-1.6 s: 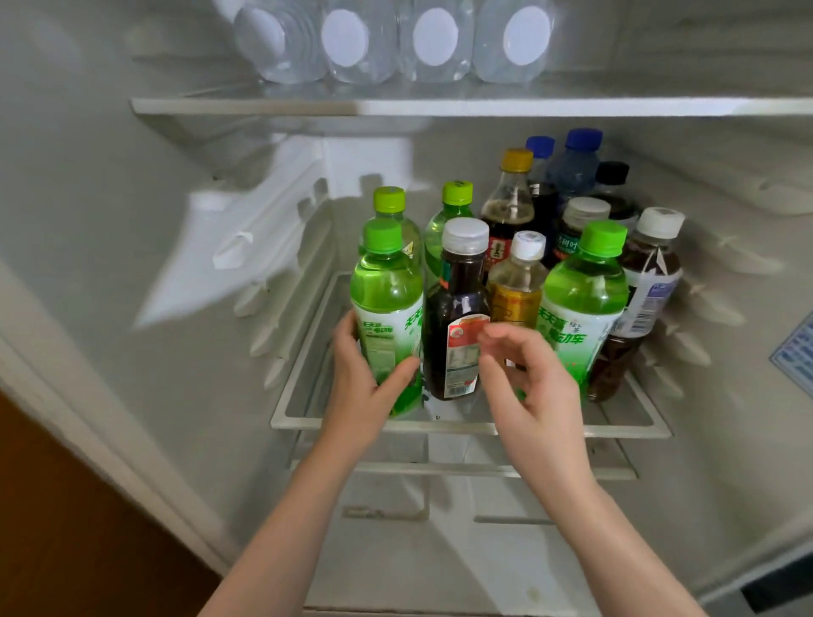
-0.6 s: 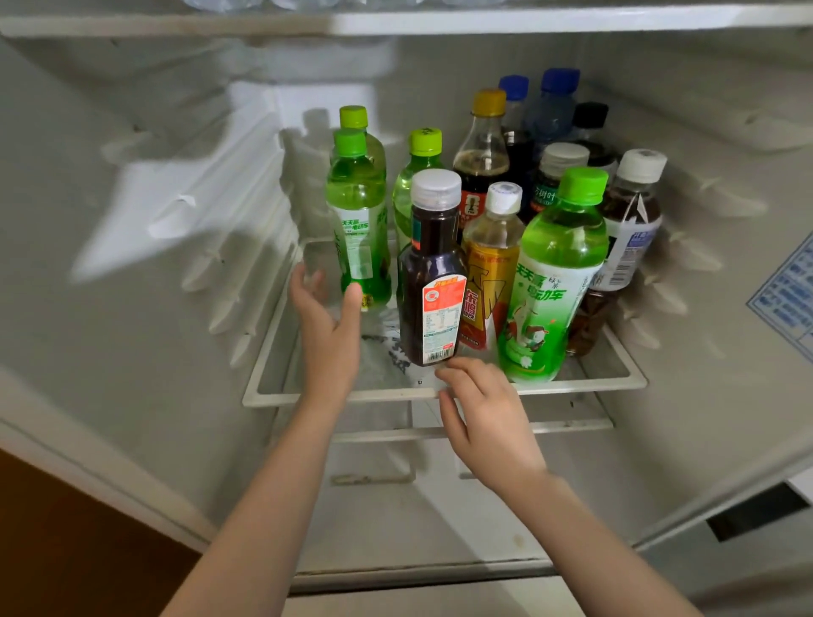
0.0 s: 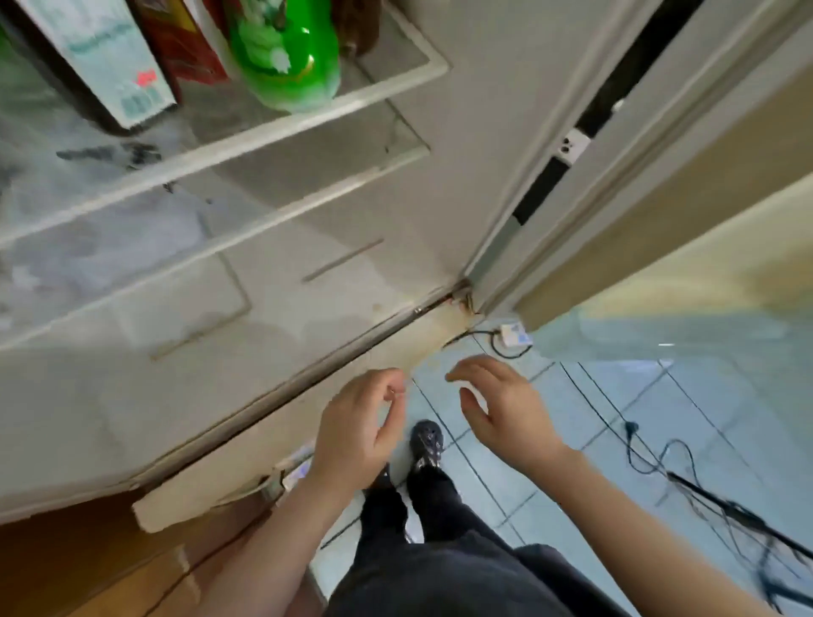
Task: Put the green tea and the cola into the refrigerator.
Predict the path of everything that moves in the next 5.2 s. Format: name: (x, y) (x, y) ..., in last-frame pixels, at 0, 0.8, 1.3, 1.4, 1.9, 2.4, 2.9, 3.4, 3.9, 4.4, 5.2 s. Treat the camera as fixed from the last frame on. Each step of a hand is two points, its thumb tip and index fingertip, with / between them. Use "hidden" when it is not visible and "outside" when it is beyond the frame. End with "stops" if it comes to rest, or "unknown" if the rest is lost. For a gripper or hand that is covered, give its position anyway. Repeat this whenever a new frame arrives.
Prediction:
left hand: (400, 393)/(403, 380) outside outside outside outside outside unknown
right hand: (467, 390)/(447, 376) outside outside outside outside unknown

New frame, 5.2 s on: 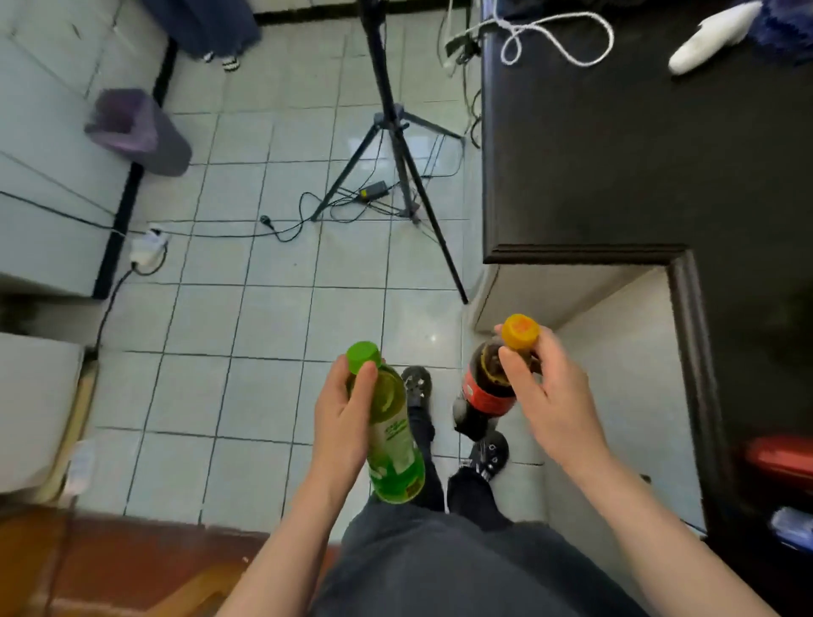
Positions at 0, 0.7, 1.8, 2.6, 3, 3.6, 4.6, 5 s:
yellowish green tea bottle with green cap: (385, 426) (13, 458) outside outside outside outside outside outside
cola bottle with yellow cap and red label: (493, 382) (87, 379) outside outside outside outside outside outside
left hand: (372, 362)/(384, 360) outside outside outside outside outside outside outside
right hand: (502, 348)/(497, 330) (59, 348)/(55, 342) outside outside outside outside outside outside

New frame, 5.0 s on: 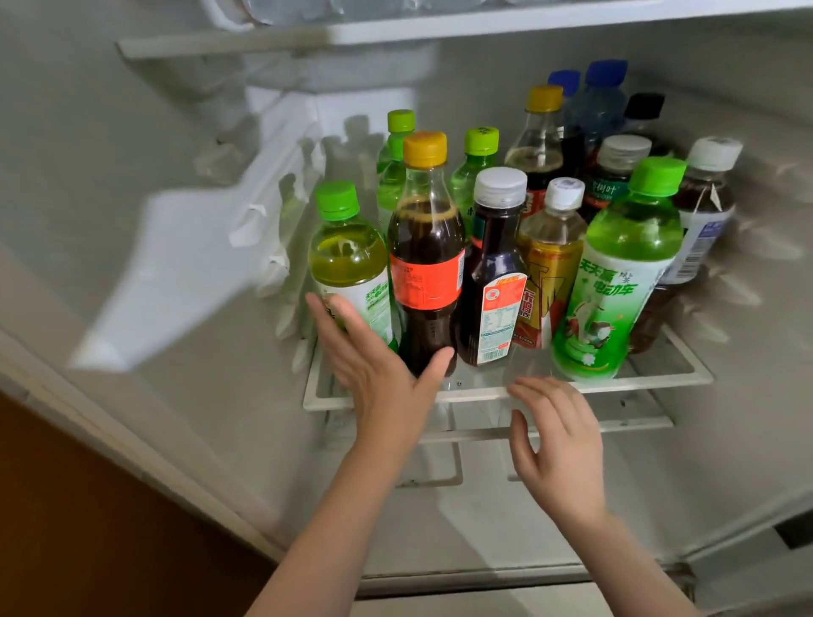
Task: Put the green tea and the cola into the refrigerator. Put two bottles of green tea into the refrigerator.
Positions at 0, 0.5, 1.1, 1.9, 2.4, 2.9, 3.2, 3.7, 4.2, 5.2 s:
yellowish green tea bottle with green cap: (354, 280) (361, 231) stops
cola bottle with yellow cap and red label: (426, 261) (421, 221) (413, 220) hidden hidden hidden hidden hidden hidden hidden
left hand: (453, 341)/(337, 292) (451, 297)/(350, 250) (417, 301)/(345, 260) outside outside unknown
right hand: (524, 406)/(515, 386) (524, 413)/(512, 383) (524, 417)/(513, 381) outside unknown

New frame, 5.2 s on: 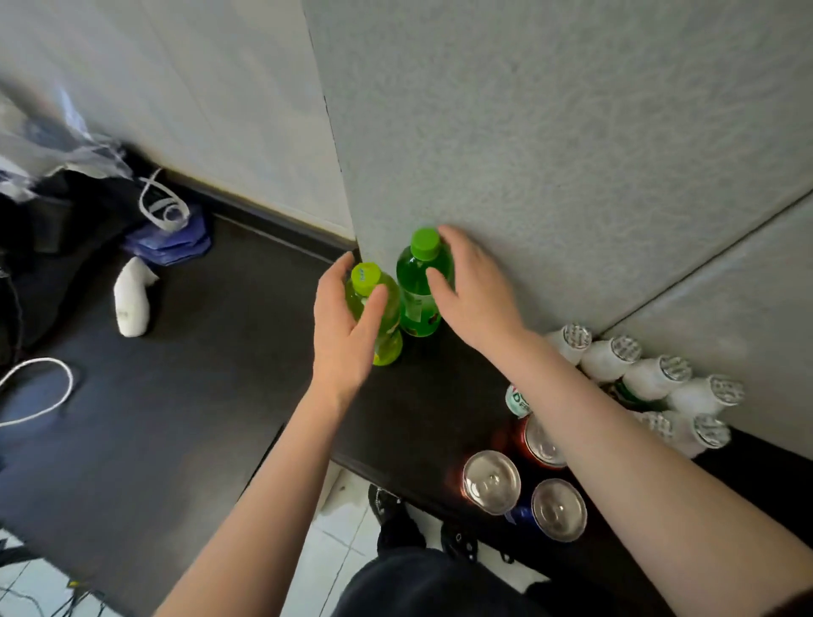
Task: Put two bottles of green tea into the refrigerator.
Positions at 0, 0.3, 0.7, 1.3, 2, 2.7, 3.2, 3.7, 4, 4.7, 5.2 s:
contoured green tea bottle with lime cap: (379, 315) (384, 319) (349, 338) (257, 456) outside hidden hidden hidden hidden hidden hidden
green tea bottle with green cap and white-green label: (423, 284) (422, 292) (425, 293) (345, 373) outside hidden hidden hidden hidden hidden hidden
left hand: (380, 288)/(354, 254) (376, 286)/(372, 265) (302, 279)/(316, 272) (134, 442)/(160, 419) outside unknown
right hand: (431, 268)/(441, 222) (413, 266)/(431, 243) (423, 261)/(431, 254) (341, 321)/(340, 321) outside unknown

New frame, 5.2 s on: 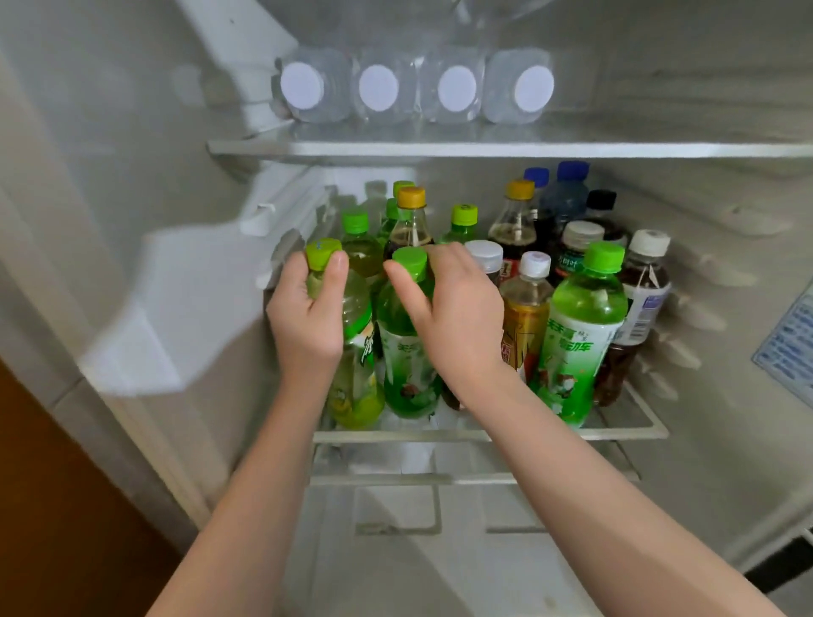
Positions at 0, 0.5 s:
left hand: (336, 254)/(342, 277) (326, 272)/(341, 264)
right hand: (389, 259)/(417, 257) (435, 298)/(445, 257)

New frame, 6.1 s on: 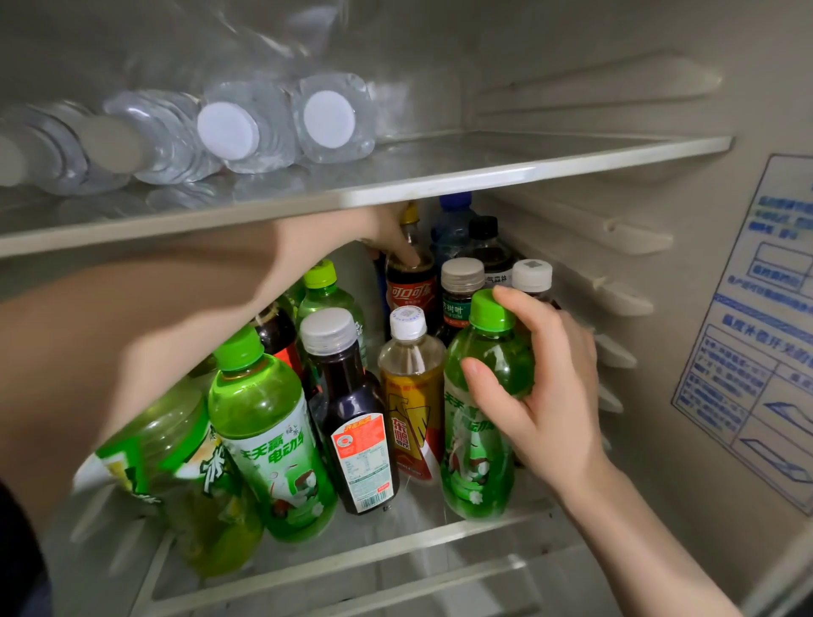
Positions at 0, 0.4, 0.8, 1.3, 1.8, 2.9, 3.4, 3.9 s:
green tea bottle with lime cap and dark lettering: (330, 309) (330, 309) (330, 309) (314, 311) (355, 304) (327, 290) (333, 288) (334, 288)

